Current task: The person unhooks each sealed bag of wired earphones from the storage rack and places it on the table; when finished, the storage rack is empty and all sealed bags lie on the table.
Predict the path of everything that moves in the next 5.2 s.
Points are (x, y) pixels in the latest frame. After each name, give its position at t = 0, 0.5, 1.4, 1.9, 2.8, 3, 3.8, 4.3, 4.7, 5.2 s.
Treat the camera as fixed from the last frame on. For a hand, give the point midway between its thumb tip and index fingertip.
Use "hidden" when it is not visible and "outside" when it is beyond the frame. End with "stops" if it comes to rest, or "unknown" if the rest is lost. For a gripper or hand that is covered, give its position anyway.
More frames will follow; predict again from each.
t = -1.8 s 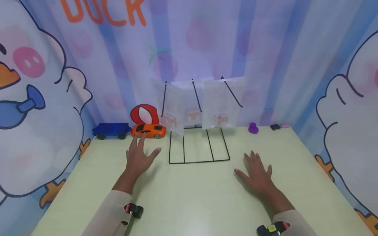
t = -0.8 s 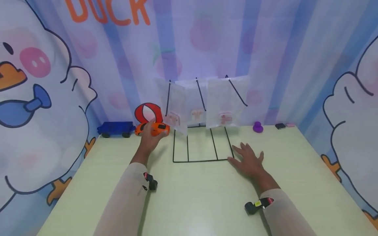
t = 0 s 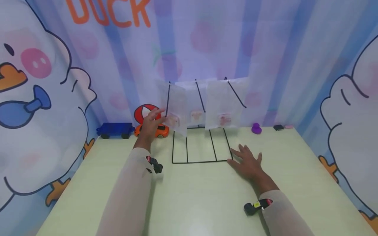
white sealed bag of pink earphones: (173, 108) (177, 108) (172, 112) (171, 116) (169, 128) (169, 132) (167, 147) (166, 151) (166, 154) (158, 152)
left hand: (168, 113) (170, 117) (175, 128) (173, 132) (167, 144) (167, 148) (166, 164) (164, 169) (163, 170) (155, 165)

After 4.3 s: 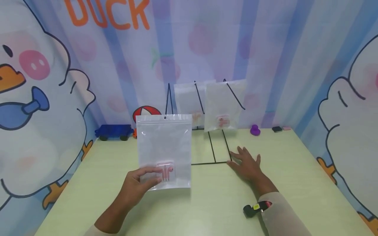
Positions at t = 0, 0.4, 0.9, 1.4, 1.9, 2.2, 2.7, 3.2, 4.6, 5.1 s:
white sealed bag of pink earphones: (165, 152) (161, 157) (157, 154) (153, 153) (149, 159) (148, 162) (148, 161) (153, 166) stops
left hand: (163, 170) (162, 172) (153, 167) (149, 161) (147, 164) (148, 165) (149, 164) (146, 168) (150, 168) (149, 169)

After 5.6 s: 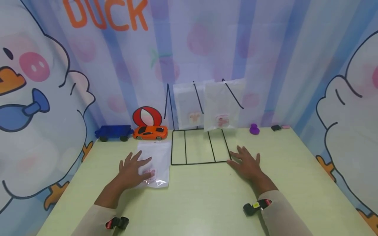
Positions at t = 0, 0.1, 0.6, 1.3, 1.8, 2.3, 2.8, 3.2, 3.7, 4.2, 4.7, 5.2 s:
white sealed bag of pink earphones: (191, 106) (191, 106) (191, 106) (191, 106) (191, 106) (191, 107) (191, 107) (191, 108) (192, 112) (191, 116) (191, 124) (192, 132)
left hand: (155, 162) (157, 161) (169, 145) (181, 130) (188, 126) (194, 126) (196, 124) (196, 125) (193, 128) (190, 133) (187, 140) (186, 148)

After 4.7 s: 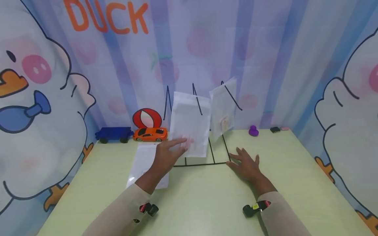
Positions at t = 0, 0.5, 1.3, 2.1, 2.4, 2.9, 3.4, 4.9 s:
white sealed bag of pink earphones: (190, 125) (192, 133) (194, 142) (194, 153) (187, 157) (169, 158) (155, 160) (112, 164)
left hand: (187, 141) (186, 149) (185, 158) (183, 168) (179, 168) (162, 167) (149, 166) (109, 167)

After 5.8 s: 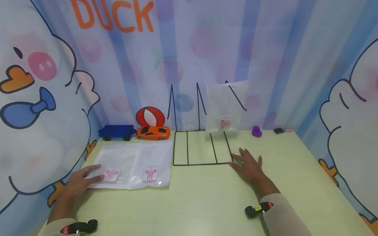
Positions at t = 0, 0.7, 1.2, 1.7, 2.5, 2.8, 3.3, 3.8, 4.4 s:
left hand: (109, 165) (108, 164) (134, 155) (161, 153) (193, 152) (197, 151) (196, 153) stops

